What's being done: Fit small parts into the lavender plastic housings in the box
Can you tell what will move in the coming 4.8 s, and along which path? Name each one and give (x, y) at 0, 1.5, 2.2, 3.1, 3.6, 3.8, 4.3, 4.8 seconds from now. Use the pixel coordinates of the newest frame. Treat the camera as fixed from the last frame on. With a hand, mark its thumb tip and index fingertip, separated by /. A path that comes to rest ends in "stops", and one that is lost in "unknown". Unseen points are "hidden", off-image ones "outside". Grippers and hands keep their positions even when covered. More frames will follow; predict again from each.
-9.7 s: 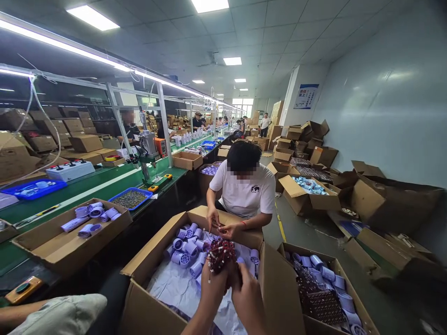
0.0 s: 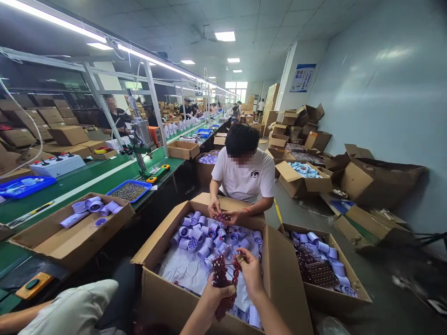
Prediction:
red circuit board panel with wires: (223, 277) (221, 277) (224, 277) (221, 270) (224, 265) (224, 263) (226, 268) (227, 269)
right hand: (235, 251)/(234, 251) (241, 257)/(240, 249) (238, 258)/(236, 259) (231, 259)/(228, 258) (237, 262)/(231, 255) (239, 259)/(234, 252) (258, 246)/(256, 245) (239, 248)/(235, 254)

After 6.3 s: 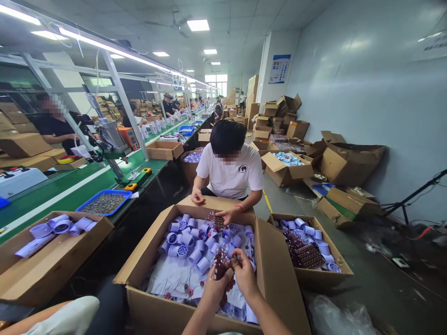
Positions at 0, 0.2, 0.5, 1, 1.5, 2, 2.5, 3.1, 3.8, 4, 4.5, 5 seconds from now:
red circuit board panel with wires: (223, 271) (223, 273) (222, 271) (224, 274) (224, 271) (226, 278) (230, 273) (232, 279) (227, 274) (227, 273) stops
left hand: (235, 268)/(229, 272) (235, 266)/(228, 272) (231, 265)/(227, 264) (236, 266)/(230, 268) (235, 260)/(230, 265) (231, 260)/(234, 271) (233, 256)/(235, 268) (239, 269)/(239, 274) (235, 269)/(228, 269) (234, 267)/(229, 269) (240, 270)/(234, 268) (237, 266)/(231, 266)
right hand: (230, 256)/(229, 257) (234, 260)/(228, 257) (234, 253)/(232, 247) (233, 254)/(227, 254) (235, 259)/(228, 254) (230, 251)/(227, 258) (231, 252)/(228, 252) (238, 253)/(236, 250) (238, 253)/(242, 243) (236, 255)/(228, 259) (236, 257)/(234, 255) (241, 250)/(238, 249)

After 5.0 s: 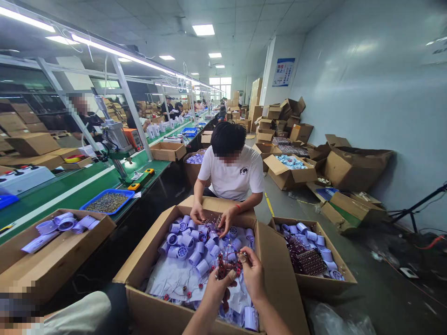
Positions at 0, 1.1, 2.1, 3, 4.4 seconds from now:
red circuit board panel with wires: (228, 274) (226, 272) (225, 269) (225, 265) (205, 257)
left hand: (236, 269)/(230, 269) (229, 266)/(227, 263) (234, 270)/(230, 265) (233, 269)/(226, 255) (217, 250)/(204, 243)
right hand: (240, 253)/(238, 252) (238, 252)/(238, 244) (234, 258)/(233, 260) (238, 254)/(236, 249) (225, 266)/(220, 261)

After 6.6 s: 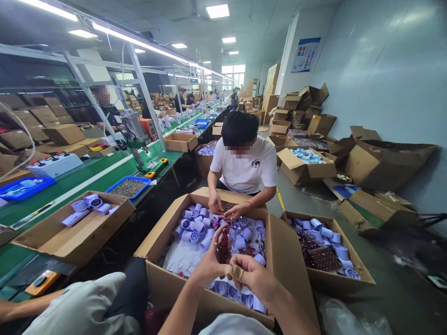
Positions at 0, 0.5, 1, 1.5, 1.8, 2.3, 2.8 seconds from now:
red circuit board panel with wires: (223, 248) (219, 246) (223, 243) (221, 241) (222, 241) (226, 246) (229, 256)
left hand: (237, 273)/(227, 226) (228, 240)/(214, 223) (232, 239)/(224, 229) (233, 240)/(219, 226) (239, 246)/(222, 225) (236, 266)/(227, 225) (236, 252)/(235, 251)
right hand: (229, 268)/(235, 274) (231, 254)/(228, 260) (236, 254)/(229, 253) (237, 248)/(232, 242) (235, 251)/(233, 246) (231, 269)/(231, 266) (242, 243)/(235, 248)

